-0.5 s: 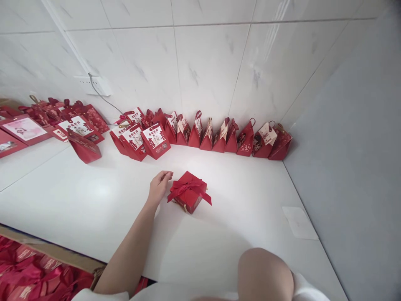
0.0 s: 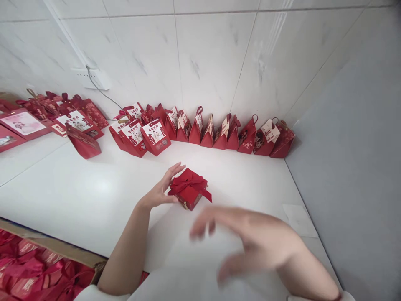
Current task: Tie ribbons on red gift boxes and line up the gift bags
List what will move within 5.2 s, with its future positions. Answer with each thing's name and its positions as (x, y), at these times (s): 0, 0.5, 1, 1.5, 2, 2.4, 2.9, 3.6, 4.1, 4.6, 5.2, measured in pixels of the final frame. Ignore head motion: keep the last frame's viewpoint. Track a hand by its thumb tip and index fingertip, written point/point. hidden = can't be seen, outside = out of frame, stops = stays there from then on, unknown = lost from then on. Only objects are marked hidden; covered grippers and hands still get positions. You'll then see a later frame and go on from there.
red gift box with ribbon bow and gold cord handles: (189, 189) (194, 175) (196, 162) stops
right hand: (212, 275)/(196, 230) (198, 184)/(201, 171) (205, 172)/(207, 160) (199, 178)/(209, 161) stops

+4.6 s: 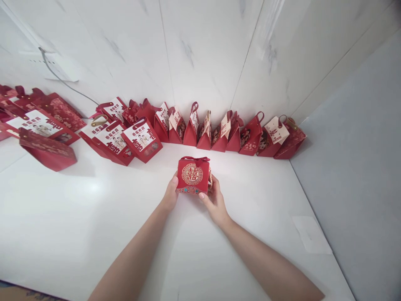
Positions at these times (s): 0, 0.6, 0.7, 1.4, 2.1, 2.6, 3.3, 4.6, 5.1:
left hand: (176, 175)/(188, 168) (176, 175)/(188, 168) (176, 175)/(188, 168) (176, 175)/(189, 168) (177, 174)/(188, 167) (193, 198)/(194, 174) (195, 189)/(184, 166) (189, 193)/(192, 170) (178, 177)/(188, 165)
right hand: (200, 193)/(208, 172) (199, 193)/(207, 172) (199, 193)/(207, 172) (199, 193)/(207, 172) (200, 193)/(210, 172) (213, 190)/(218, 170) (209, 183)/(202, 175) (215, 180)/(210, 168) (204, 188)/(207, 169)

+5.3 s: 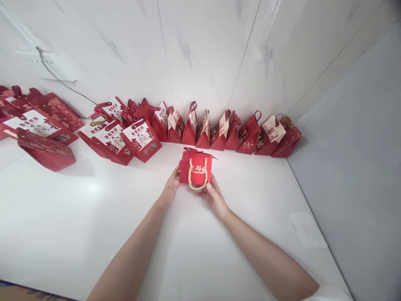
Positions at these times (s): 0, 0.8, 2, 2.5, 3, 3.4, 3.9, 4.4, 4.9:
red gift box with ribbon bow and gold cord handles: (195, 169) (199, 178) (186, 167) (183, 166) (196, 174) (169, 164) (196, 176) (191, 192) (195, 197)
left hand: (176, 178)/(185, 162) (173, 174)/(188, 166) (172, 169)/(192, 170) (172, 170)/(190, 168) (189, 185)/(189, 166) (161, 167)/(179, 164) (179, 178)/(187, 172) (175, 173)/(175, 166) (179, 206)/(178, 198)
right hand: (207, 182)/(202, 170) (218, 182)/(212, 168) (201, 186)/(211, 167) (204, 184)/(209, 168) (205, 184)/(211, 168) (208, 181)/(205, 173) (210, 179)/(201, 169) unknown

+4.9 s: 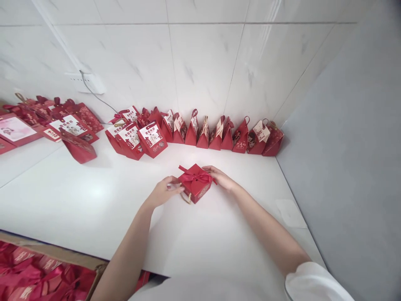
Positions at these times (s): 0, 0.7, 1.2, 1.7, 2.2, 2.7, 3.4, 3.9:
red gift box with ribbon bow and gold cord handles: (195, 183) (195, 181) (193, 172) (194, 185) (195, 180) (189, 160) (191, 193) (185, 197)
left hand: (182, 187)/(181, 183) (152, 169)/(152, 172) (141, 166)/(142, 169) (161, 175)/(156, 170) (207, 196)/(179, 171) (176, 152)/(181, 154) (163, 166)/(164, 156) (182, 206)/(190, 177)
right hand: (206, 174)/(202, 169) (238, 166)/(234, 169) (244, 162)/(240, 164) (231, 176)/(227, 173) (209, 185)/(205, 171) (222, 167)/(216, 167) (218, 173)/(214, 173) (216, 174)/(213, 175)

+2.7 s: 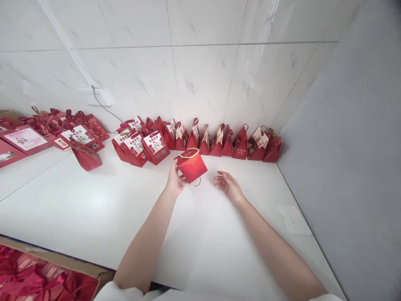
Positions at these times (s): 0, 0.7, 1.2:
red gift box with ribbon bow and gold cord handles: (191, 166) (193, 199) (188, 202)
left hand: (179, 158)/(183, 160) (167, 172)/(167, 162) (185, 210)/(192, 182)
right hand: (223, 173)/(218, 173) (219, 178)/(215, 179) (217, 180)/(214, 180)

